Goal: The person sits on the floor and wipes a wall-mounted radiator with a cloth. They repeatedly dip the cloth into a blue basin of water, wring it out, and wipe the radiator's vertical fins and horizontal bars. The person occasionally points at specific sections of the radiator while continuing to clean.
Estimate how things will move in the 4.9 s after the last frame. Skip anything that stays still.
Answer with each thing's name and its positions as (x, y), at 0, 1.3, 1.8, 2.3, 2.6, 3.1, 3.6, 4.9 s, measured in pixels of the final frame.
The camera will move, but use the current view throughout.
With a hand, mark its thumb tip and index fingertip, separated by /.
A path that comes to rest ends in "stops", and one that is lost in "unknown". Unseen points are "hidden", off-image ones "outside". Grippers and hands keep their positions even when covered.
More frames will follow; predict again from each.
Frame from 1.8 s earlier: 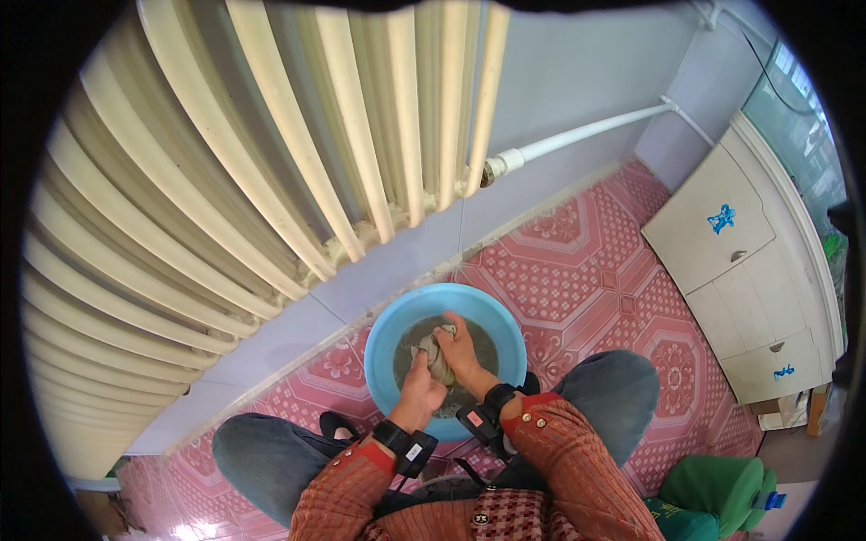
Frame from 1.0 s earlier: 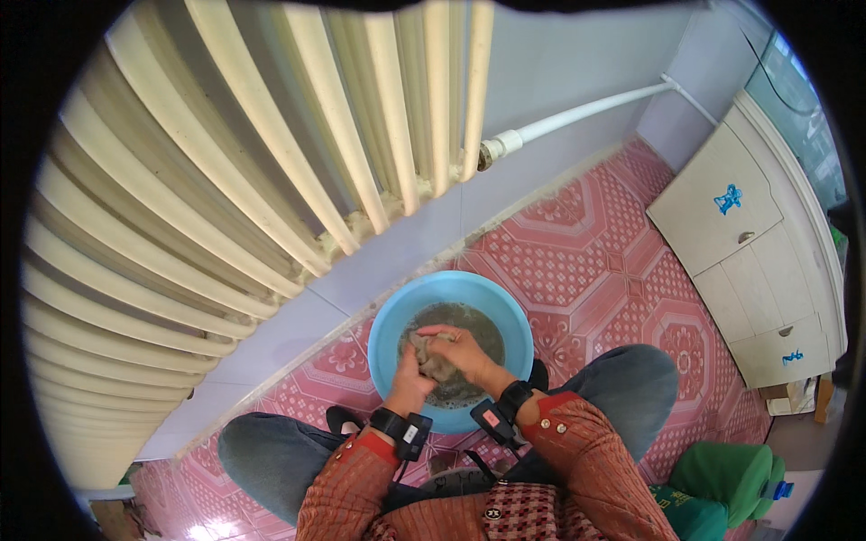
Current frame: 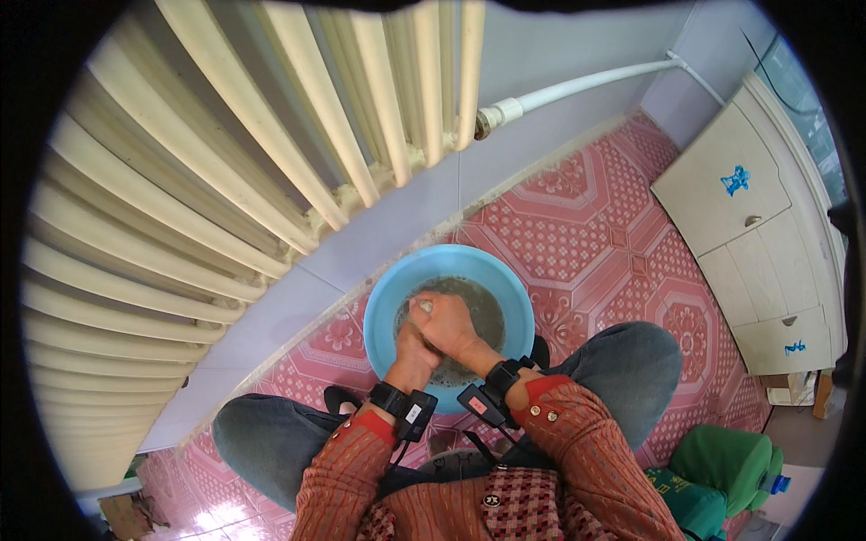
grey-beige cloth: (425, 308) (420, 308) (432, 304) (420, 313) (395, 315) (369, 337) (376, 341) (346, 358)
blue plastic basin: (448, 329) (448, 329) (448, 329) (448, 329) (448, 329) (448, 329) (449, 331) (378, 440)
left hand: (417, 302)/(433, 303) (461, 329)/(450, 325) (465, 331)/(454, 322) (438, 318)/(424, 301) (400, 315)/(390, 305) (369, 335)/(368, 330) (379, 345)/(372, 331) (336, 361)/(336, 350)
right hand: (413, 305)/(414, 304) (397, 303)/(397, 302) (423, 300)/(420, 304) (424, 293)/(421, 285) (418, 329)/(408, 302) (437, 374)/(432, 365) (472, 402)/(471, 387) (379, 411)/(382, 408)

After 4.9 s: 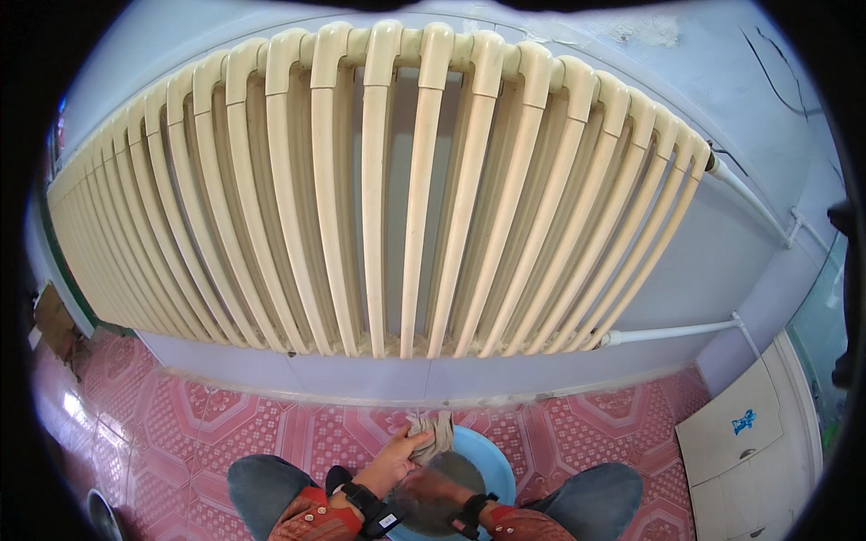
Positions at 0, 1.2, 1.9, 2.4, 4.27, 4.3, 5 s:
grey-beige cloth: (432, 434) (444, 419) (465, 416) (484, 387) (505, 298) (505, 298) (473, 380)
left hand: (429, 431)/(423, 426) (428, 394)/(442, 384) (465, 439)/(465, 416) (463, 432)/(469, 408) (482, 350)/(483, 330) (482, 350)/(482, 329) (461, 389)/(462, 383)
right hand: (404, 490)/(403, 490) (491, 398)/(483, 388) (501, 391)/(501, 385) (535, 343)/(535, 337) (528, 255)/(532, 227) (529, 254)/(532, 229) (494, 349)/(500, 337)

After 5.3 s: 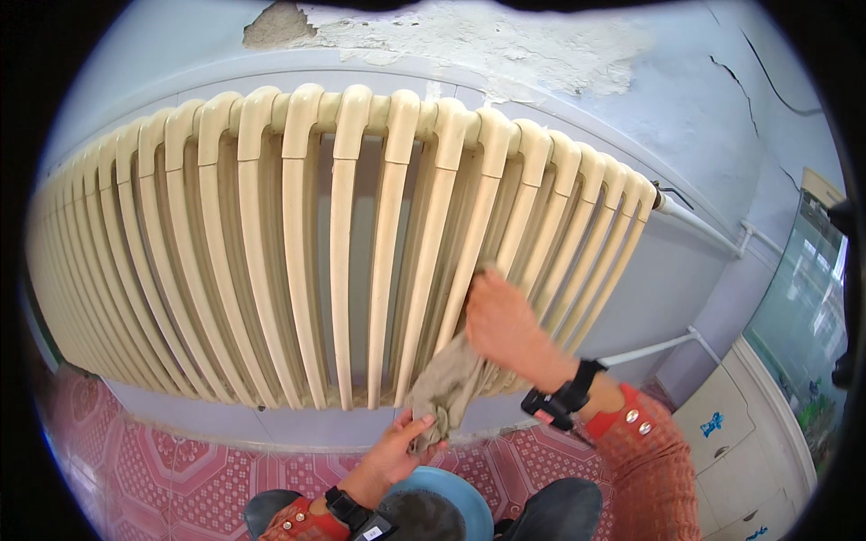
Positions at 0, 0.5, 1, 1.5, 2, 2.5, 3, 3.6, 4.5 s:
grey-beige cloth: (452, 376) (456, 310) (454, 402) (523, 256) (524, 272) (526, 294) (522, 309) (571, 268) (551, 300)
left hand: (428, 417)/(433, 406) (422, 369)/(429, 345) (427, 440)/(427, 433) (479, 339)/(482, 323) (497, 345)/(496, 330) (500, 345)/(502, 331) (498, 349)/(499, 339) (537, 318)/(538, 311) (531, 333)/(530, 322)
right hand: (478, 326)/(486, 321) (491, 226)/(492, 220) (472, 362)/(472, 355) (556, 210)/(552, 195) (546, 224)/(544, 217) (546, 239)/(550, 227) (529, 252)/(539, 249) (588, 205)/(584, 189) (555, 231)/(555, 222)

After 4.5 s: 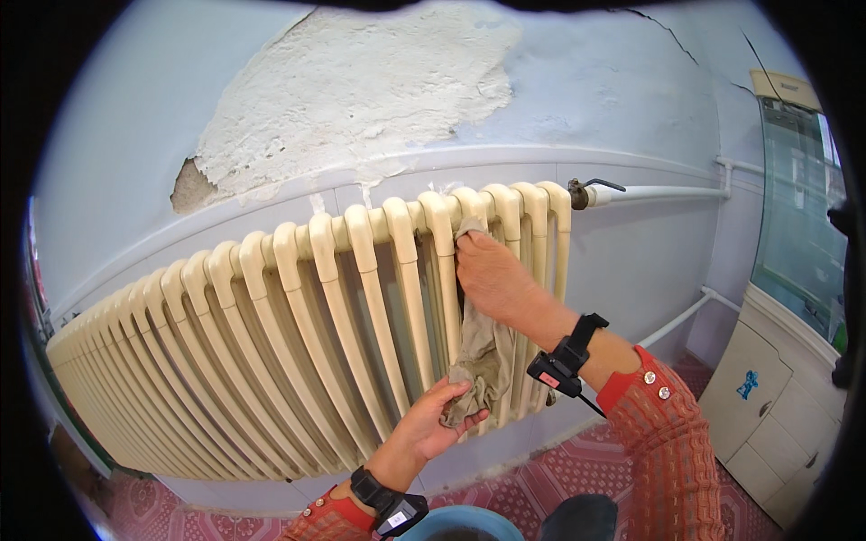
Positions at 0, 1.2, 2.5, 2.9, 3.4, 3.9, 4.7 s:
grey-beige cloth: (484, 345) (472, 297) (470, 305) (513, 296) (507, 359) (510, 362) (525, 348)
left hand: (467, 382)/(473, 369) (457, 355)/(460, 343) (464, 395)/(464, 381) (493, 371)/(496, 356) (488, 393)/(490, 383) (494, 389)/(498, 376) (499, 407)/(503, 393)
right hand: (472, 279)/(473, 269) (475, 234)/(471, 226) (485, 251)/(476, 239) (515, 229)/(507, 213) (495, 302)/(494, 297) (500, 275)/(502, 265) (534, 299)/(528, 288)

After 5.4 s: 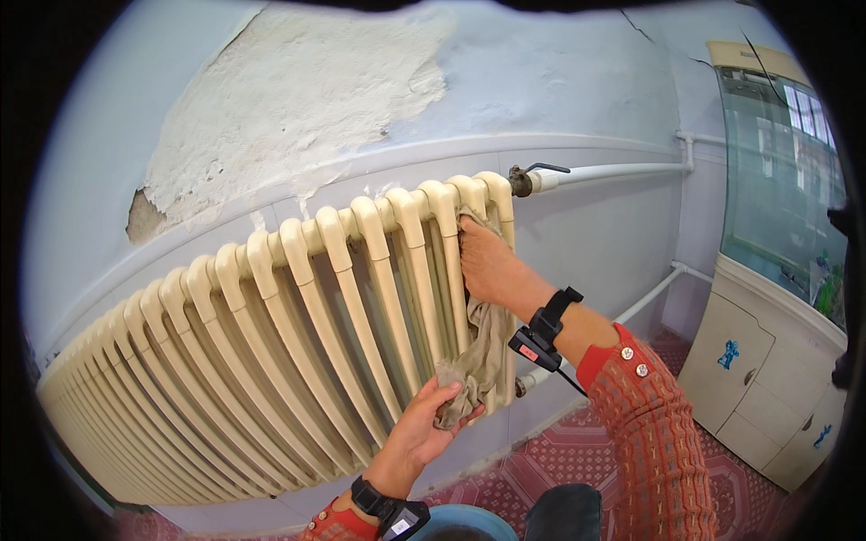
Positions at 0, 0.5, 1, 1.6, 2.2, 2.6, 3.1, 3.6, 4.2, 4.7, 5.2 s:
grey-beige cloth: (484, 341) (476, 404) (502, 319) (496, 331) (496, 446) (436, 360) (467, 395) (434, 443) (450, 465) (483, 406) (481, 360)
left hand: (459, 385)/(463, 368) (456, 413)/(459, 401) (477, 378)/(481, 361) (480, 376)/(483, 366) (465, 452)/(464, 449) (438, 408)/(440, 394) (429, 420)/(429, 407) (404, 396)/(420, 383) (406, 413)/(435, 417) (453, 501)/(472, 487) (464, 433)/(462, 411)
right hand: (463, 269)/(460, 258) (475, 347)/(479, 348) (504, 246)/(504, 245) (483, 251)/(486, 247) (511, 403)/(514, 404) (438, 304)/(451, 293) (482, 347)/(463, 328) (490, 467)/(487, 458) (452, 419)/(441, 425) (488, 367)/(498, 381) (482, 286)/(482, 278)

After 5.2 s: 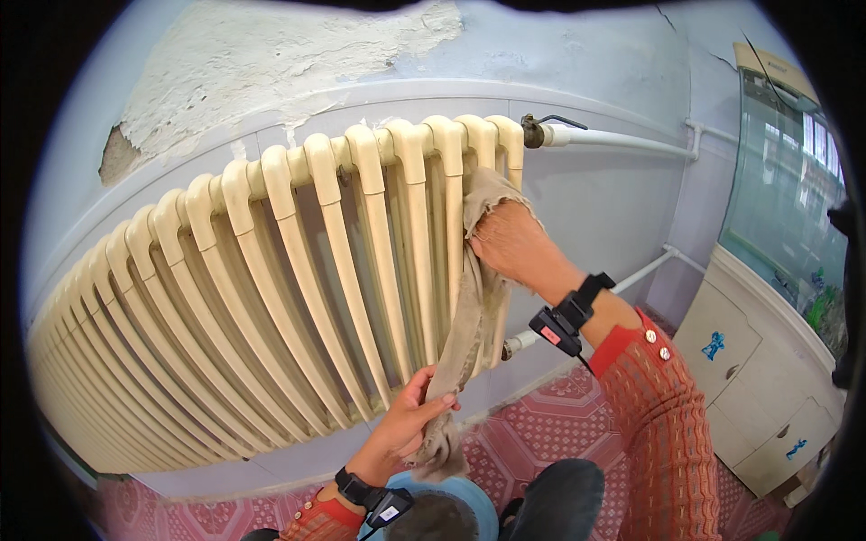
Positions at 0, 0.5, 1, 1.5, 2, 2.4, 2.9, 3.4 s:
grey-beige cloth: (474, 318) (459, 389) (449, 416) (427, 360) (428, 340) (427, 386) (404, 420) (412, 440)
left hand: (451, 397)/(449, 373) (447, 409)/(450, 393) (435, 429)/(438, 415) (416, 411)/(417, 389) (430, 383)/(430, 361) (424, 393)/(423, 373) (396, 415)/(396, 397) (403, 444)/(406, 430)
right hand: (480, 238)/(480, 229) (482, 330)/(486, 323) (467, 389)/(466, 389) (434, 310)/(430, 298) (416, 250)/(411, 242) (381, 270)/(367, 264) (405, 357)/(395, 343) (430, 404)/(417, 400)

